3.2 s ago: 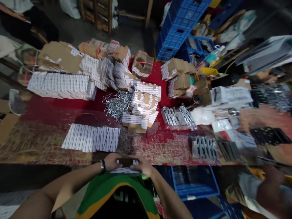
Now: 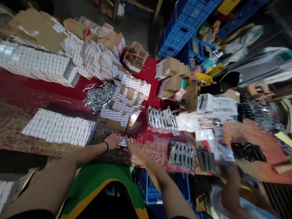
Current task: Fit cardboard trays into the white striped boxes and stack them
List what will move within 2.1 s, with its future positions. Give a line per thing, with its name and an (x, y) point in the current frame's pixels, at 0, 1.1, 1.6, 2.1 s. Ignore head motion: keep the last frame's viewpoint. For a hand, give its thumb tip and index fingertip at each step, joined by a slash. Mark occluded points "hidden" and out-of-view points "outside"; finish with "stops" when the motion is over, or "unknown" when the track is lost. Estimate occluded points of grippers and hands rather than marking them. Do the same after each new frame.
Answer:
white striped cardboard box: (123, 142) (30, 122) stops
white striped cardboard box: (115, 119) (126, 132) (112, 160) (115, 147)
left hand: (119, 148)/(124, 138) (117, 127)/(116, 126) (103, 158)/(107, 151) (114, 146)/(113, 147)
right hand: (124, 148)/(126, 137) (131, 138)/(131, 132) (121, 156)/(120, 152) (126, 141)/(127, 139)

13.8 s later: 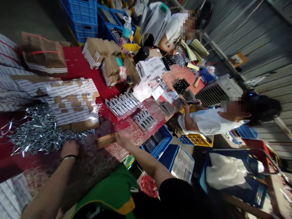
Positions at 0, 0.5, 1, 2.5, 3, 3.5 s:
white striped cardboard box: (106, 141) (110, 139) (100, 153) hidden hidden hidden
white striped cardboard box: (78, 120) (78, 120) (78, 120) (87, 127) (60, 160) (88, 179)
bagged metal hardware piece: hidden (131, 132) (102, 151) hidden hidden hidden
left hand: (77, 144)/(76, 146) (103, 147)/(100, 143) (94, 158)/(89, 147) outside (36, 173)/(41, 165) (76, 190)/(78, 181)
right hand: (118, 136)/(118, 134) (127, 135)/(130, 133) (110, 144)/(109, 142) (92, 127)/(100, 116) (71, 163)/(70, 150) (94, 169)/(91, 165)

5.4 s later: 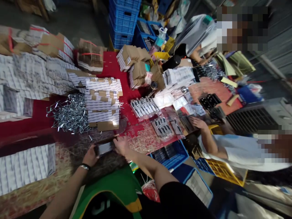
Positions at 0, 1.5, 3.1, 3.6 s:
white striped cardboard box: (105, 148) (111, 150) hidden hidden
white striped cardboard box: (104, 120) (104, 120) (96, 152) (98, 179)
right hand: (115, 149)/(114, 145) (117, 152)/(112, 142) (106, 150)/(107, 142) (105, 177)/(104, 169)

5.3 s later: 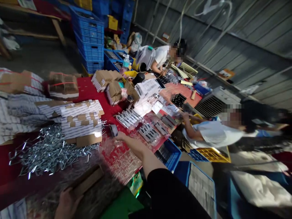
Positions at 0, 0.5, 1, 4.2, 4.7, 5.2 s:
white striped cardboard box: (87, 181) (91, 188) (94, 184) hidden hidden hidden
white striped cardboard box: (83, 134) (83, 134) (83, 134) (111, 158) (100, 172) (96, 177)
bagged metal hardware piece: (114, 130) (92, 187) hidden hidden hidden hidden
bagged metal hardware piece: hidden hidden hidden (120, 123) (111, 164) (95, 175)
right hand: (112, 133)/(113, 133) (101, 175)/(104, 172) unknown

